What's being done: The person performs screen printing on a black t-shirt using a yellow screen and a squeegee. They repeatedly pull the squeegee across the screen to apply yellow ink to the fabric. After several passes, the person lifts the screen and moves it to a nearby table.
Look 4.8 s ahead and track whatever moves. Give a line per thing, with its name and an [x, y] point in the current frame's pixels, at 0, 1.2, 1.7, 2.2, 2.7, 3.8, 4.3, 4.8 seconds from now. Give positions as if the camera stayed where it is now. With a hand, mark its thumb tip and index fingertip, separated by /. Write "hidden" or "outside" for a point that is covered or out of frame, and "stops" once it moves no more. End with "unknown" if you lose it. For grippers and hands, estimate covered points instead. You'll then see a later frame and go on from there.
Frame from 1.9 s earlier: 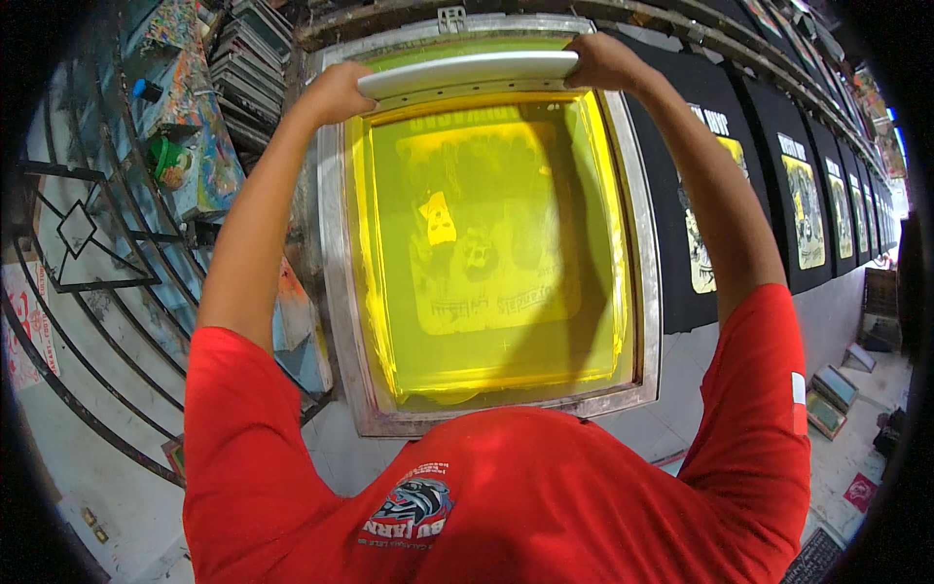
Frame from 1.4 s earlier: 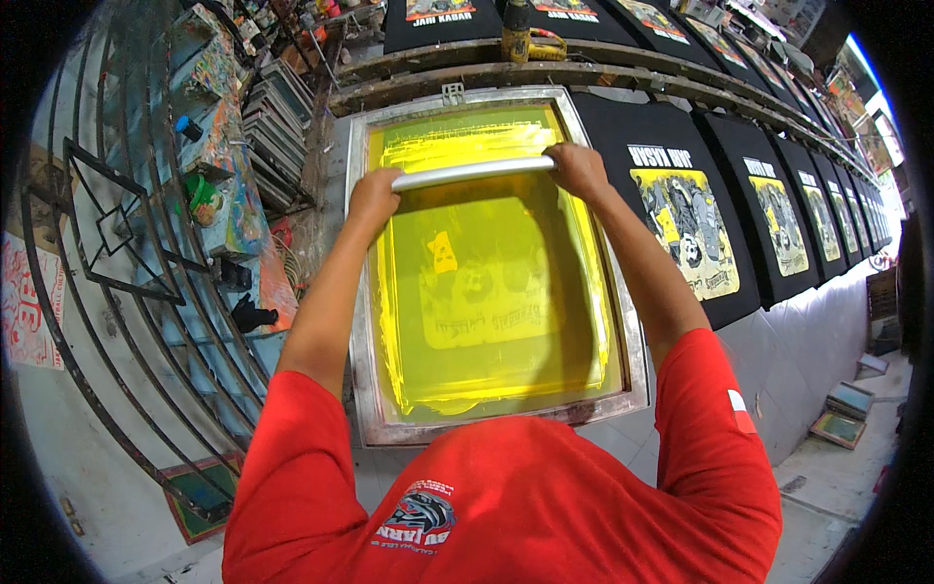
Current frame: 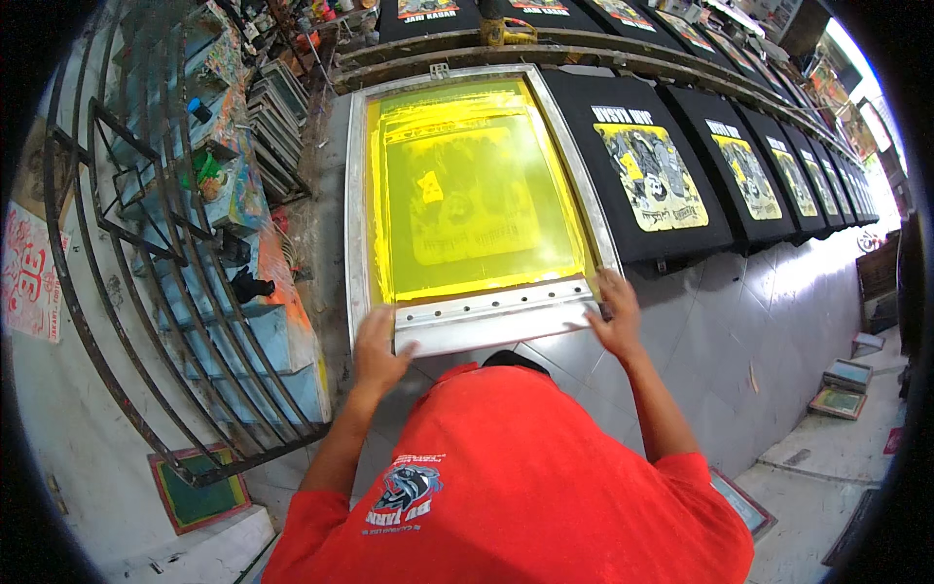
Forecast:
yellow printing screen with aluminum frame: [470, 201] [259, 209] [273, 128] [299, 73] [313, 40] [362, 6] [393, 2] outside
aluminum-handled squeegee: [496, 320] [284, 339] [274, 237] [287, 147] [287, 96] [340, 32] [361, 22] outside
left hand: [409, 335]/[383, 311] [185, 335]/[203, 345] [189, 242]/[201, 253] [209, 151]/[217, 163] [236, 99]/[239, 111] [307, 11]/[308, 21] [340, 6]/[338, 18] outside
right hand: [584, 306]/[600, 275] [413, 256]/[427, 265] [409, 155]/[421, 176] [418, 93]/[421, 114] [386, 52]/[382, 71] [420, 17]/[425, 35] [415, 6]/[426, 23] outside

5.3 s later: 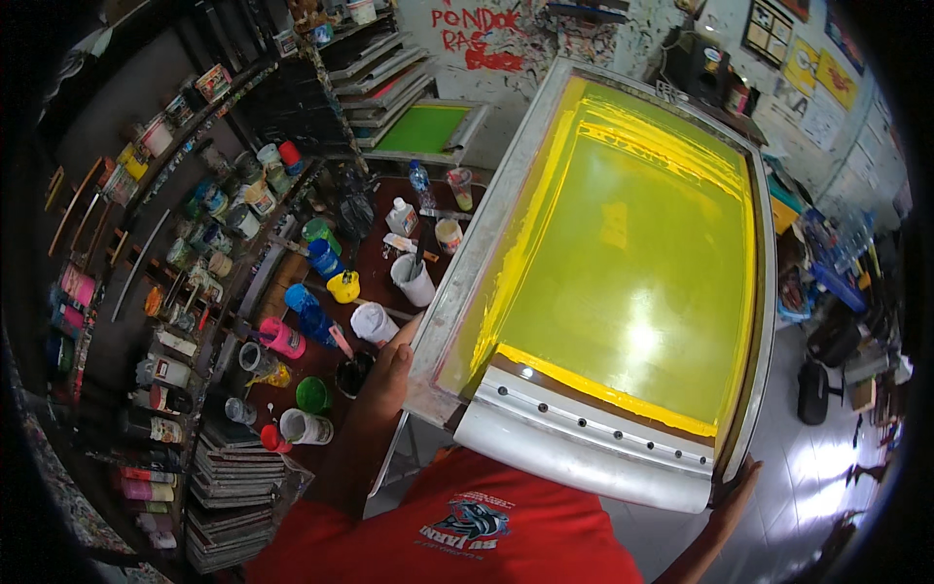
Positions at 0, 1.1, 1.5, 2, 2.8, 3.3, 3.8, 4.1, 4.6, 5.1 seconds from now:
yellow printing screen with aluminum frame: [630, 270] [505, 66] [475, 43] [481, 40] [456, 36] stops
aluminum-handled squeegee: [587, 442] [562, 124] [523, 83] [530, 74] [499, 61] [499, 53] [500, 55] [501, 58] [500, 57] [496, 49]
left hand: [397, 348]/[436, 314] [430, 130]/[424, 141] [422, 87]/[418, 102] [452, 72]/[445, 84] [432, 67]/[425, 81] [440, 59]/[429, 73] [438, 68]/[428, 81] [437, 64]/[425, 78] [451, 64]/[432, 74] [456, 59]/[437, 68]
right hand: [757, 464]/[736, 445] [639, 79]/[632, 95] [588, 43]/[583, 59] [577, 36]/[569, 49] [537, 17]/[528, 31] [525, 13]/[519, 25] [531, 15]/[525, 29] [530, 20]/[525, 34] [523, 18]/[518, 33] [514, 12]/[508, 29]

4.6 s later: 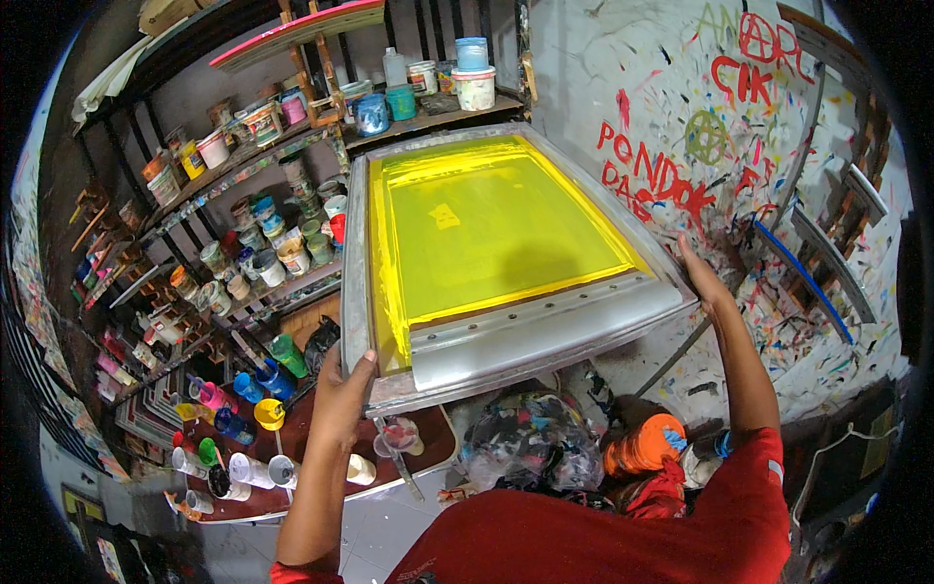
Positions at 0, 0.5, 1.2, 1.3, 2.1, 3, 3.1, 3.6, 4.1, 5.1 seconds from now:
yellow printing screen with aluminum frame: [496, 245] [504, 234] [509, 220] [507, 216] [479, 177] [452, 154] [449, 152] [441, 149] stops
aluminum-handled squeegee: [544, 333] [562, 301] [572, 282] [572, 272] [522, 213] [474, 167] [467, 163] [458, 149] [451, 138] [449, 124]
left hand: [368, 352]/[359, 336] [393, 340]/[380, 324] [411, 335]/[397, 313] [414, 322]/[405, 301] [390, 250]/[389, 241] [358, 199]/[360, 197] [353, 192]/[358, 192] [364, 316]/[372, 317] [412, 539]/[413, 541] outside
right hand: [680, 234]/[665, 248] [674, 209]/[658, 227] [674, 186]/[655, 213] [671, 175]/[651, 209] [626, 138]/[605, 169] [532, 151]/[522, 176] [529, 149]/[517, 172] [511, 131]/[498, 153] [498, 119]/[486, 136] [520, 261]/[508, 263]

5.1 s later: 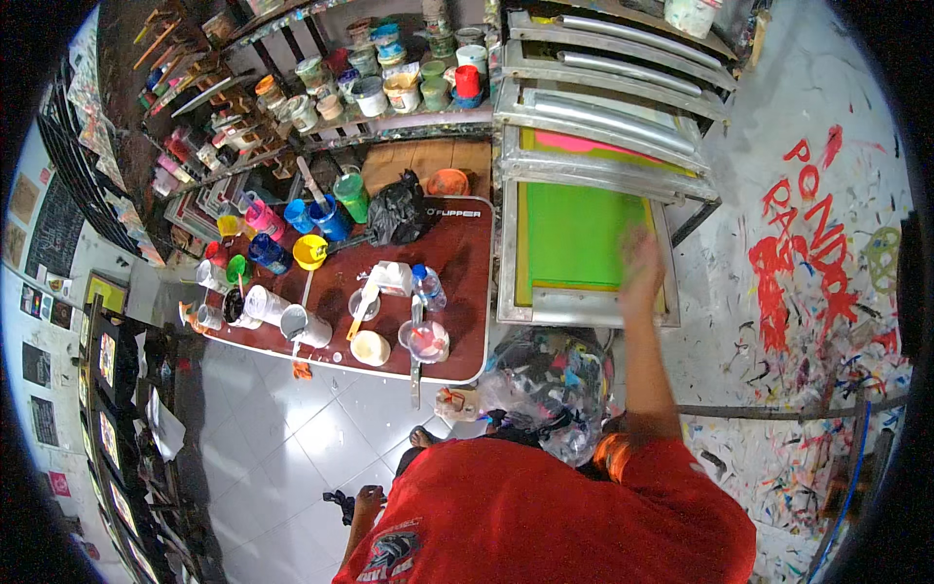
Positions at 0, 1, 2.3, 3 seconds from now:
left hand: [381, 488]/[382, 490] [309, 490]/[313, 492] [311, 482]/[315, 483] [316, 487]/[318, 488]
right hand: [655, 234]/[640, 224] [425, 468]/[432, 458] [466, 472]/[474, 465] [466, 467]/[474, 463]

